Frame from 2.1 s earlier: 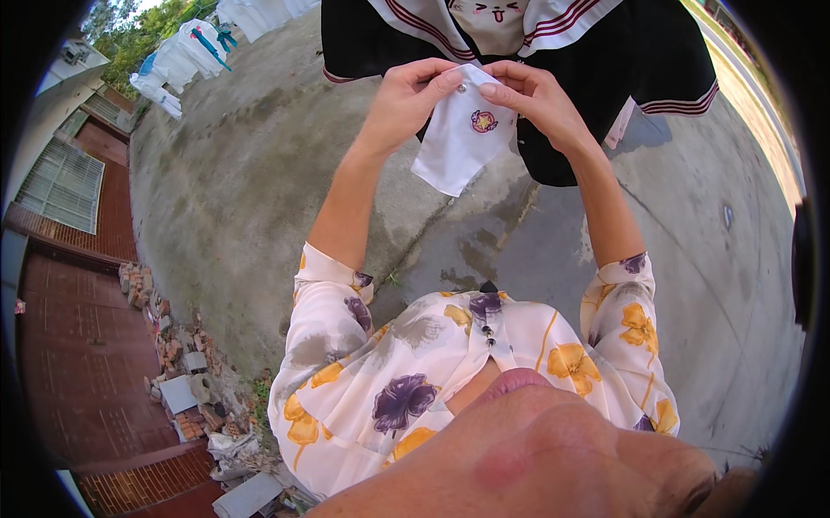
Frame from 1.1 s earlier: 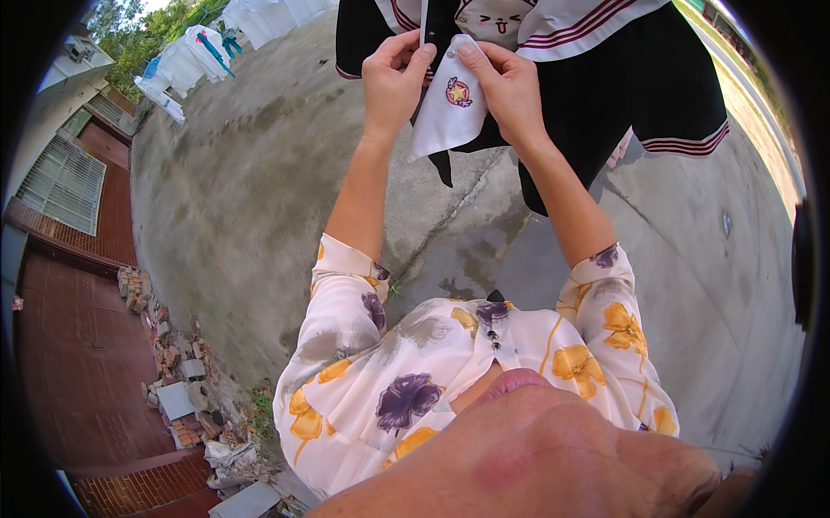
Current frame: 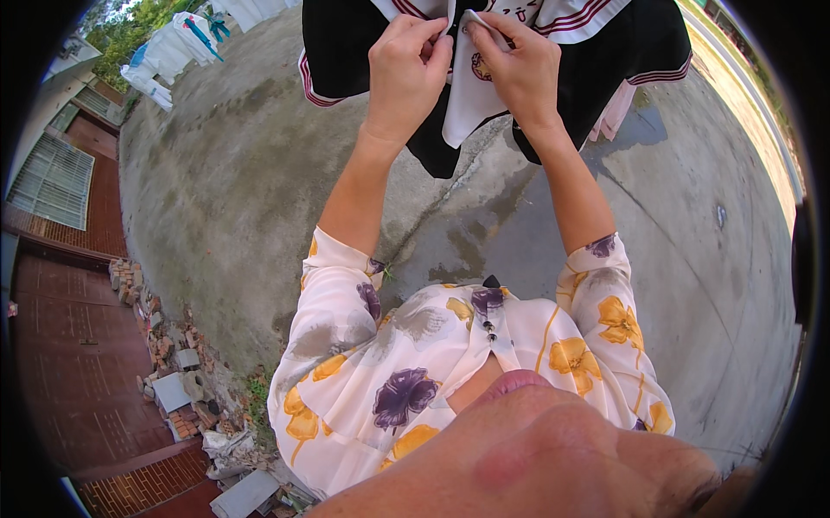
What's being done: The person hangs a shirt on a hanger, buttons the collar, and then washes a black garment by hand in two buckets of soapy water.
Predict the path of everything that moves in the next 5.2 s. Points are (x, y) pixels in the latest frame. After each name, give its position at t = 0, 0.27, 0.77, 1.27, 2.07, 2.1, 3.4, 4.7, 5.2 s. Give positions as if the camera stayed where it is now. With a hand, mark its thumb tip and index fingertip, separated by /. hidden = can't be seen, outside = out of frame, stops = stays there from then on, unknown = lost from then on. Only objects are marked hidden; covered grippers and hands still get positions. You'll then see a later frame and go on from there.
black sailor-collar shirt on a purple hanger: (493, 52) (491, 54) (503, 61) (501, 64) (499, 61) (505, 59) (537, 56) (515, 50) (502, 58)
left hand: (448, 41)/(445, 25) (450, 41)/(449, 26) (463, 48)/(465, 32) (464, 49)/(467, 35) (459, 46)/(456, 18) (468, 48)/(462, 17) (492, 18)/outside (269, 31)/(281, 24) (261, 46)/(270, 41)
right hand: (469, 28)/(478, 15) (472, 20)/(465, 23) (486, 17)/(476, 29) (488, 21)/(476, 30) (504, 51)/(497, 13) (500, 57)/(495, 16) (635, 53)/(618, 44) (736, 115)/(732, 102) (721, 105)/(707, 85)

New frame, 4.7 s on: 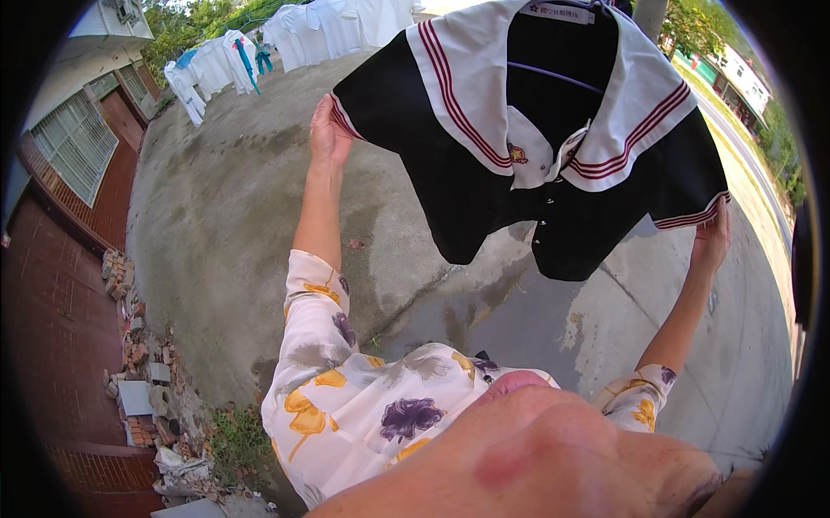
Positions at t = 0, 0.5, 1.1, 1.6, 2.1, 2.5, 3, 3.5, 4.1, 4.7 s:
black sailor-collar shirt on a purple hanger: (534, 162) (520, 169) (528, 178) (525, 195) (514, 196) (498, 190) (469, 187) (471, 164) (515, 139) (527, 195)
pale pink shirt on a hanger: (615, 235) (615, 235) (615, 235) (615, 235) (615, 235) (615, 235) (615, 235) (615, 235) (615, 235) (635, 169)
left hand: (324, 97)/(336, 93) (317, 110)/(325, 107) (428, 230)/(422, 197) (437, 239)/(429, 228) (420, 233)/(441, 234) (405, 233)/(406, 226) (402, 231)/(409, 232) (453, 272)/(445, 271) (533, 257)/(523, 248) outside/(488, 23)
right hand: (721, 205)/(718, 194) (707, 199)/(697, 182) (578, 277)/(565, 265) (551, 279)/(546, 279) (482, 270)/(488, 255) (484, 260)/(484, 257) (539, 275)/(529, 272) (535, 289)/(528, 286) (600, 233)/(590, 230) (648, 67)/(634, 50)

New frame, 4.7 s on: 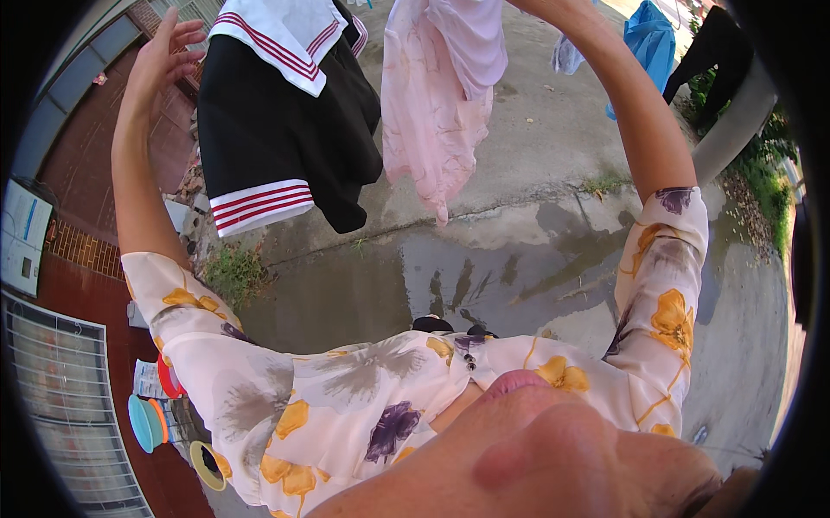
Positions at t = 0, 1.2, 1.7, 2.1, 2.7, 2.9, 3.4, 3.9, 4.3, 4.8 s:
black sailor-collar shirt on a purple hanger: (285, 110) (191, 173) (200, 151) (243, 150) (229, 150) (279, 129) (315, 92) (315, 97) (333, 89) (311, 102)
pale pink shirt on a hanger: (438, 97) hidden (471, 196) stops
left hand: (174, 13)/(200, 25) (114, 70)/(105, 84) (130, 68)/(123, 85) (139, 47)/(138, 66) (137, 117)/(163, 125) (169, 134)/(216, 113) (192, 27)/(192, 17) outside/(224, 1) outside outside

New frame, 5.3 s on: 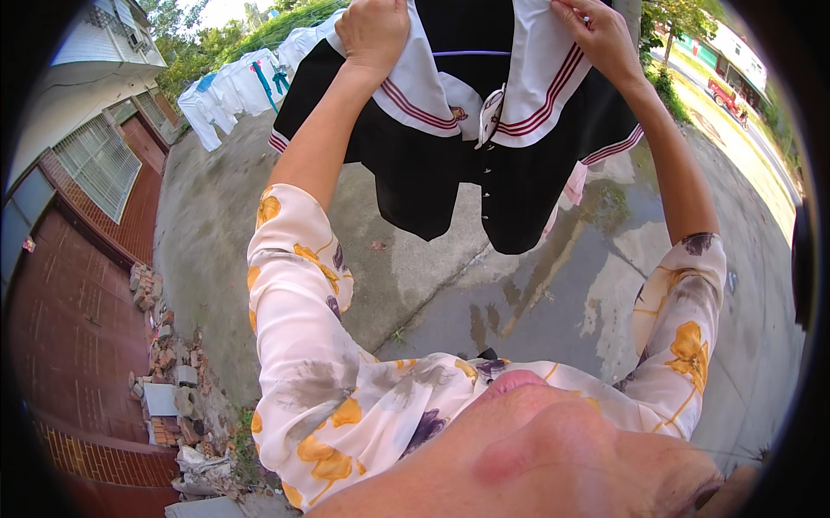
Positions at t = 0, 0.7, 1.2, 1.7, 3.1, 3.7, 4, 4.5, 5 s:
black sailor-collar shirt on a purple hanger: (467, 129) (466, 136) (467, 141) (484, 138) (503, 121) hidden hidden hidden hidden
left hand: outside (369, 17)/(347, 28) (308, 70)/(302, 81) (310, 88)/(308, 84) (432, 401)/(432, 398) outside outside outside outside
right hand: (556, 5)/(554, 1) (546, 31)/(553, 11) (577, 47)/(575, 28) (638, 112)/(633, 109) (493, 342)/(489, 346) (431, 506)/(431, 506) outside outside outside

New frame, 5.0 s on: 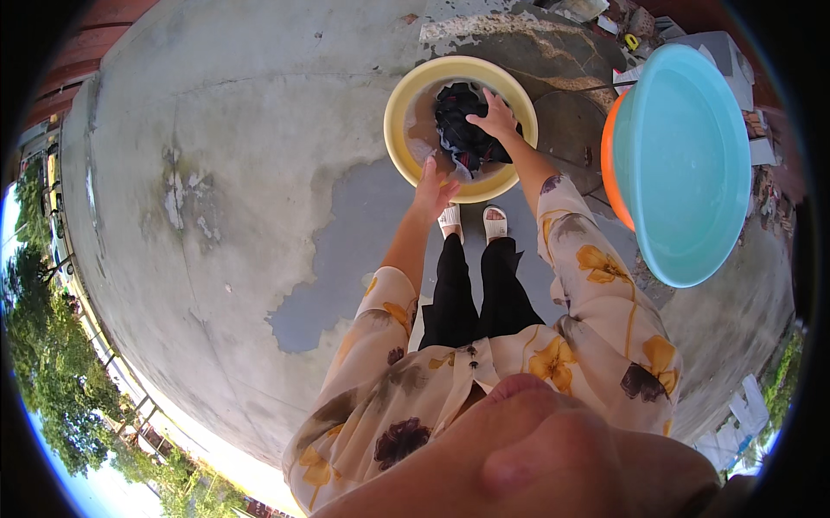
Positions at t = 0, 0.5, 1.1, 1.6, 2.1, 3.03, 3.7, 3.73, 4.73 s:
wet black garment: (469, 126) (451, 139) (466, 143) (449, 130) (464, 133) (469, 135) (469, 145) (467, 144) (467, 127)
left hand: (430, 154)/(435, 160) (423, 133)/(427, 129) (459, 182)/(458, 165) (426, 118)/(434, 114) (473, 175)/(462, 148) (427, 103)/(427, 95) (462, 145)/(454, 123) (462, 144)/(454, 122) (438, 144)/(434, 132)
right hand: (467, 117)/(483, 90) (476, 169)/(472, 160) (447, 139)/(464, 117) (453, 147)/(456, 131) (472, 136)/(485, 117) (504, 178)/(499, 152) (474, 144)/(477, 124) (475, 145)/(478, 125) (499, 151)/(495, 136)

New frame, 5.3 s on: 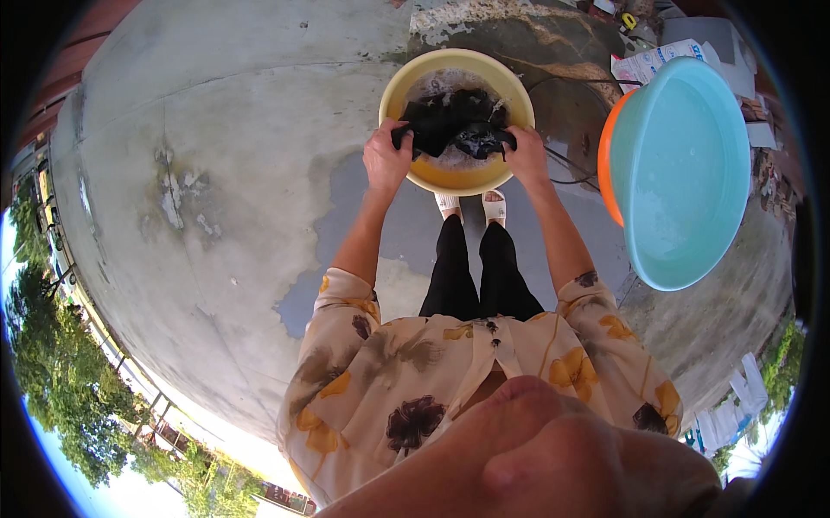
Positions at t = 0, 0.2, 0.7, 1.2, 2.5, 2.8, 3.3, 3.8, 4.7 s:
wet black garment: (454, 124) (456, 135) (482, 156) (486, 145) (468, 128) (480, 122) (474, 132) (478, 79) (477, 125)
left hand: (409, 130)/(402, 122) (393, 126)/(388, 111) (423, 201)/(421, 129) (405, 137)/(411, 110) (395, 109)/(397, 83) (497, 170)/(467, 77) (461, 93)/(426, 15) outside (476, 46)/(464, 28)
right hand: (506, 143)/(507, 130) (522, 150)/(518, 130) (532, 139)/(535, 118) (542, 118)/(544, 99) (511, 106)/(513, 95) (487, 91)/(477, 74) (554, 90)/(555, 15) (441, 92)/(435, 20) (432, 121)/(432, 79)

